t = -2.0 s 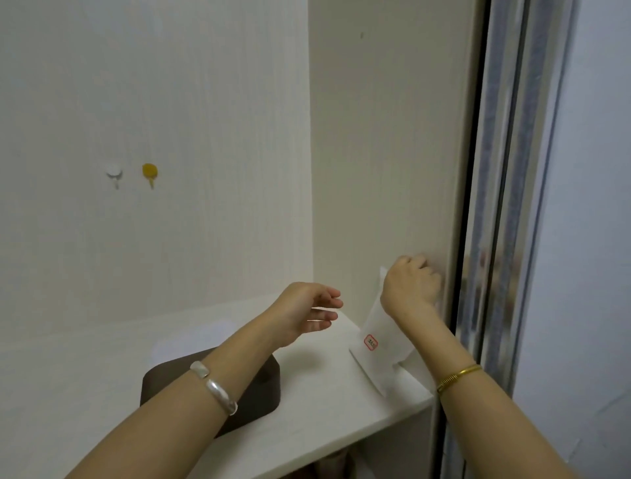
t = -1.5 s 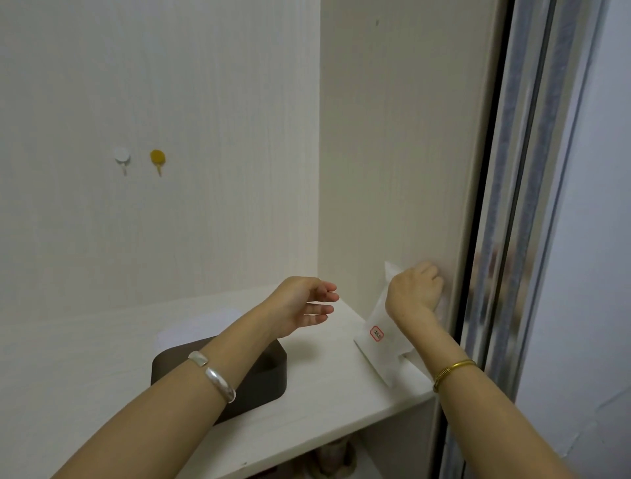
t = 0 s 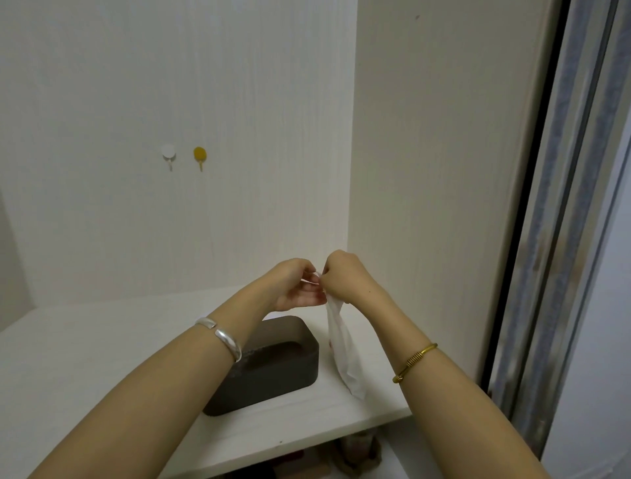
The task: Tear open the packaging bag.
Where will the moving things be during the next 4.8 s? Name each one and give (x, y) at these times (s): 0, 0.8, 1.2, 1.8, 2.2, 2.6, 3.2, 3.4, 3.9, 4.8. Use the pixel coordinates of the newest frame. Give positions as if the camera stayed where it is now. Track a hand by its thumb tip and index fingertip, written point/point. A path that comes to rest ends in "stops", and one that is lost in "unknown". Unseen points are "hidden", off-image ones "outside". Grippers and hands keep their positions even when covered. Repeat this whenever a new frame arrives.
translucent white plastic bag: (342, 336) (334, 343) (336, 342) (333, 342) (333, 341) (334, 345) (336, 346) (337, 344) (338, 326) (333, 326)
right hand: (325, 276)/(332, 284) (320, 277)/(328, 281) (327, 278)/(330, 280) (329, 277)/(333, 282) (323, 285)/(337, 288) (326, 283)/(338, 289) (336, 287)/(342, 292) (339, 287)/(342, 292) (378, 275)/(368, 275) (369, 275)/(362, 279)

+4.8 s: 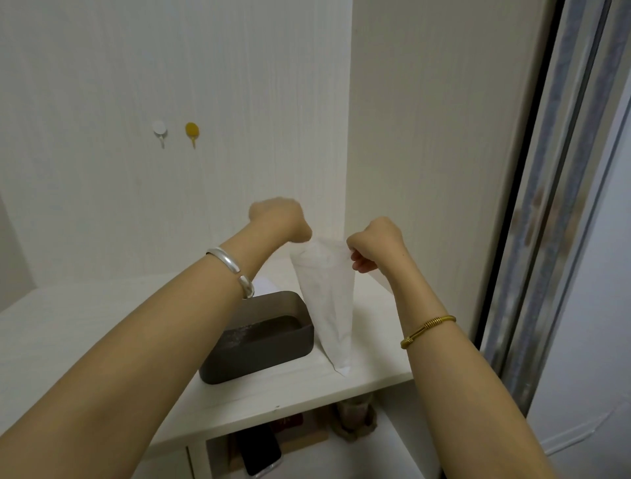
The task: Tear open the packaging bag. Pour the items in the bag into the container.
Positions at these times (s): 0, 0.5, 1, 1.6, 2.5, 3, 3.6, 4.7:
translucent white plastic bag: (328, 299) (335, 301) (342, 295) (328, 246) (313, 270) (312, 281) stops
left hand: (292, 231)/(288, 236) (359, 250)/(348, 243) (341, 230)/(343, 225) (334, 174)/(331, 179) (273, 231)/(267, 242) (264, 250)/(260, 262) (260, 251)/(257, 266) (258, 273)/(258, 287)
right hand: (364, 249)/(356, 253) (360, 254)/(354, 258) (354, 290)/(357, 312) (338, 261)/(316, 278) (348, 264)/(347, 283) (347, 272)/(345, 280) (354, 262)/(353, 248) (354, 252)/(352, 234)

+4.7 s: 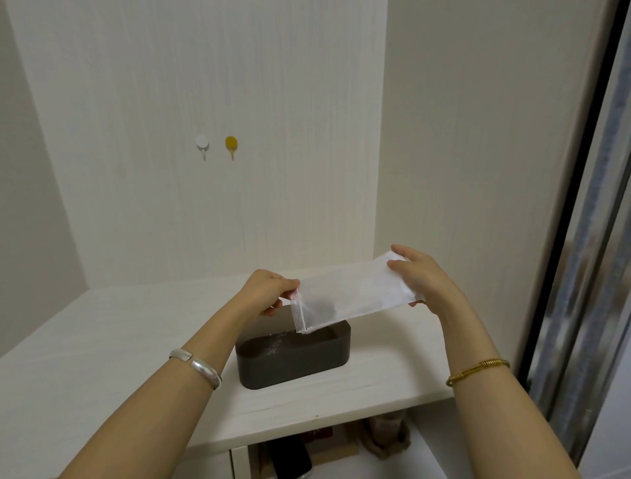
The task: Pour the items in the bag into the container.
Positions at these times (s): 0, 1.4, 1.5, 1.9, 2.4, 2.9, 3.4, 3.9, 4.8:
right hand: (392, 262)/(389, 244) (395, 269)/(380, 251) (395, 269)/(379, 251) (393, 264)/(376, 246) (392, 261)/(376, 243) (392, 255)/(374, 238) (391, 251)/(373, 235) (389, 250)/(372, 234) (387, 243)/(368, 228)

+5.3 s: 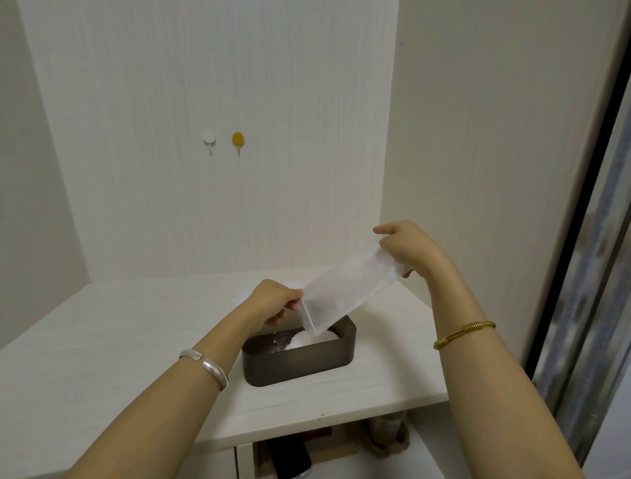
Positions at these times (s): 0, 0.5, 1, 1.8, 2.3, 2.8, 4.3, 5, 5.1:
translucent white plastic bag: (350, 285) (350, 285) (349, 284) (348, 279) (346, 280) (346, 277) (332, 271) (324, 273) (323, 273)
left hand: (301, 290)/(301, 304) (301, 293)/(301, 307) (301, 294)/(302, 307) (301, 291)/(302, 306) (299, 300)/(302, 312) (299, 307)/(302, 314) (310, 258)/(288, 245) (303, 243)/(302, 246) (302, 243)/(301, 248)
right hand: (394, 242)/(374, 224) (389, 239)/(371, 223) (388, 237)/(369, 221) (385, 233)/(366, 217) (379, 231)/(357, 216) (371, 227)/(362, 190) (340, 229)/(343, 226) (328, 232)/(324, 224) (328, 231)/(328, 226)

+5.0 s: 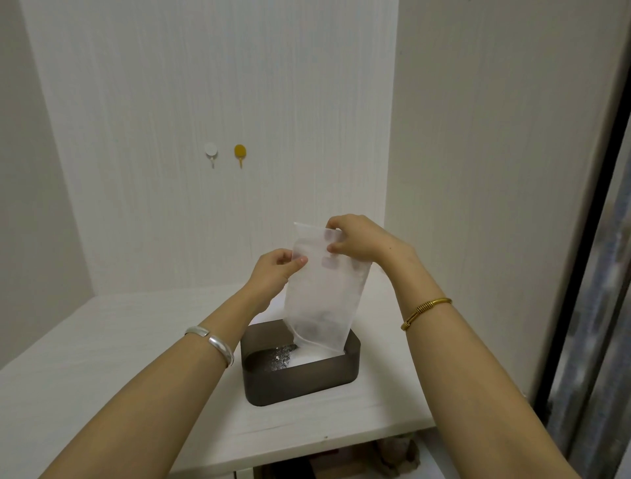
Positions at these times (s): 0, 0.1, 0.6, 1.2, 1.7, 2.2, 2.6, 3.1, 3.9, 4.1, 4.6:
translucent white plastic bag: (326, 286) (325, 287) (323, 289) (314, 292) (312, 293) (309, 292) (306, 293) (310, 296) (309, 296) (305, 296) (305, 294)
left hand: (305, 256)/(304, 259) (304, 257)/(302, 261) (302, 260)/(301, 264) (291, 265)/(297, 270) (285, 267)/(291, 272) (282, 266)/(288, 271) (278, 238)/(279, 233) (284, 246)/(284, 244) (292, 249)/(292, 251) (289, 248)/(289, 250) (284, 242)/(288, 250)
right hand: (329, 244)/(326, 236) (330, 244)/(330, 238) (331, 244)/(337, 239) (350, 253)/(347, 247) (341, 250)/(339, 247) (334, 254)/(335, 258) (332, 254)/(331, 257) (335, 251)/(332, 254) (337, 243)/(349, 254) (342, 243)/(336, 247) (328, 271)/(325, 270)

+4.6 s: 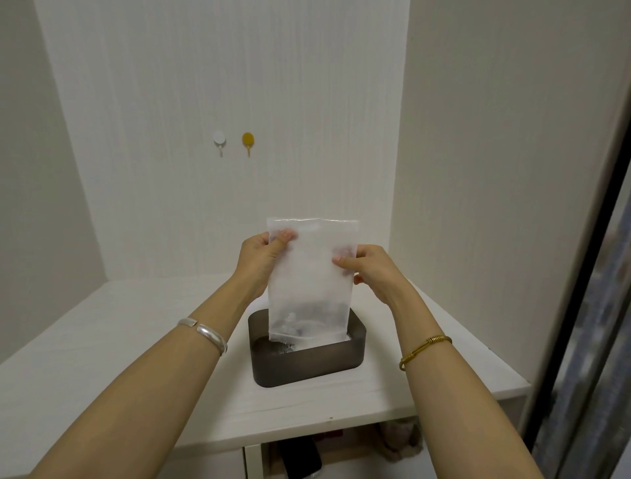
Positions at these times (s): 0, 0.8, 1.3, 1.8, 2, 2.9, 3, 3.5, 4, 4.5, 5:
translucent white plastic bag: (312, 281) (310, 274) (314, 273) (323, 260) (324, 253) (322, 261) (323, 263) (326, 266) (327, 266) (302, 262) (324, 298)
left hand: (292, 230)/(296, 237) (302, 289)/(299, 280) (307, 281)/(303, 275) (308, 282)/(307, 276) (306, 295)/(305, 291) (298, 307)/(296, 301) (300, 309)/(298, 307) (304, 308)/(300, 313) (301, 310)/(302, 301) (295, 271)/(293, 272) (295, 275)/(293, 286)
right hand: (335, 259)/(332, 258) (330, 262)/(334, 265) (333, 259)/(337, 264) (331, 285)/(331, 283) (331, 289)/(329, 283) (330, 302)/(326, 299) (325, 307)/(330, 308) (330, 304)/(346, 318) (337, 305)/(335, 297) (336, 298)/(335, 293) (359, 300)/(353, 300)

